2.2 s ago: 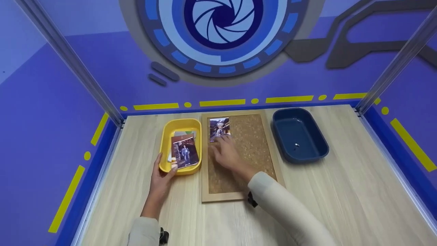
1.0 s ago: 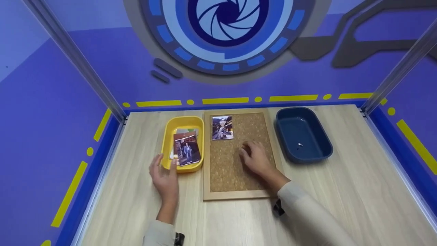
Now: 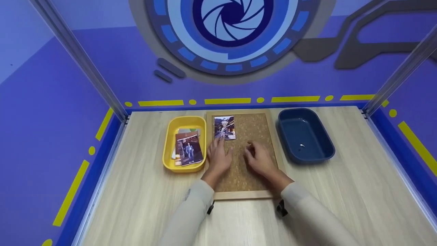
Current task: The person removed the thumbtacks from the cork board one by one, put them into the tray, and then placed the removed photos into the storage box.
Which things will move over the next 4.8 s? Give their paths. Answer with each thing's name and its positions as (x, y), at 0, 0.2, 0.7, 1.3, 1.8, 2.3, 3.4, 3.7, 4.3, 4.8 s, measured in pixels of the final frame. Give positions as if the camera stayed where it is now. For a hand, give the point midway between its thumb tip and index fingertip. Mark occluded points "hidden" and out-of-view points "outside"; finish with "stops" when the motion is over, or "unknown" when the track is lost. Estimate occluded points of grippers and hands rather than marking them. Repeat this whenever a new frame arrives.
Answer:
left hand: (230, 145) (227, 144) (226, 140) stops
right hand: (249, 149) (247, 149) (247, 149) (244, 146) (239, 141) (236, 137) (232, 131) (232, 129) (229, 125) (228, 123)

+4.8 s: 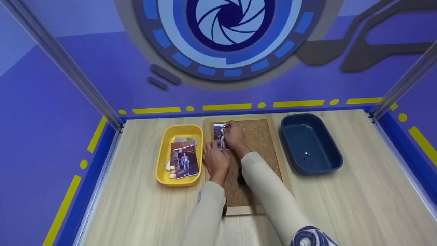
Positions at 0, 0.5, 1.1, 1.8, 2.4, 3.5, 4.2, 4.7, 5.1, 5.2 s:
small silver thumbtack: (225, 126) hidden hidden hidden hidden (226, 130) (229, 139) (239, 149) (251, 154) (254, 155)
right hand: (227, 130) (227, 129) (228, 129) (227, 129) (227, 130) (229, 131) (232, 143) (242, 153) (254, 157) (257, 158)

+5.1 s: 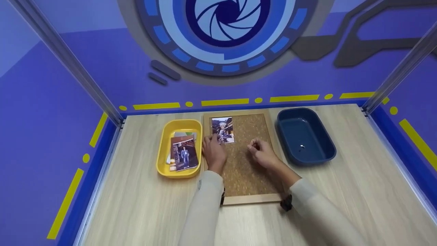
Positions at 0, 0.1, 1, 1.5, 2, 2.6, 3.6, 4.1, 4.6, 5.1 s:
small silver thumbtack: (249, 146) (251, 147) (287, 139) (299, 138) (303, 138) (303, 142) hidden hidden (303, 153) (303, 153)
right hand: (251, 150) (255, 150) (289, 143) (302, 141) (306, 141) (307, 145) (309, 151) (306, 150) (299, 137) (274, 130)

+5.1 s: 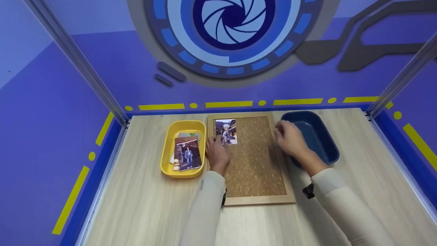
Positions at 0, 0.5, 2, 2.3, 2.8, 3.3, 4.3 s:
right hand: (277, 132) (248, 140) (239, 134) (236, 132) (238, 133) (237, 130) (237, 134)

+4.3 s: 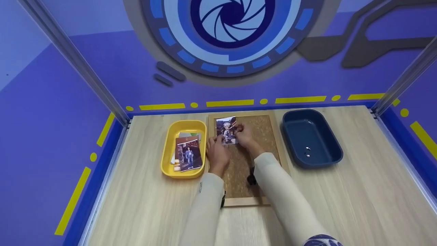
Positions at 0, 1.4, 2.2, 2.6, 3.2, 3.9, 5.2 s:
left hand: (228, 143) (228, 145) (193, 156) (175, 167) stops

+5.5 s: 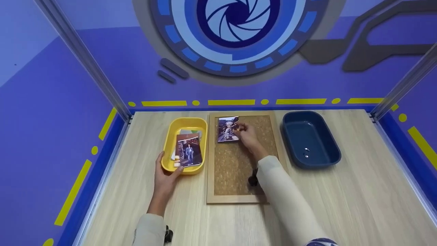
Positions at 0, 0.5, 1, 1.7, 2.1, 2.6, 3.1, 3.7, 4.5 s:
photo of a light-haired figure with mountains: (229, 129) (230, 129) (230, 130) (229, 132) (229, 131) (231, 133) (226, 135) (220, 138) (204, 142)
right hand: (238, 131) (238, 131) (239, 132) (238, 134) (239, 134) (241, 135) (236, 137) (229, 140) (214, 144)

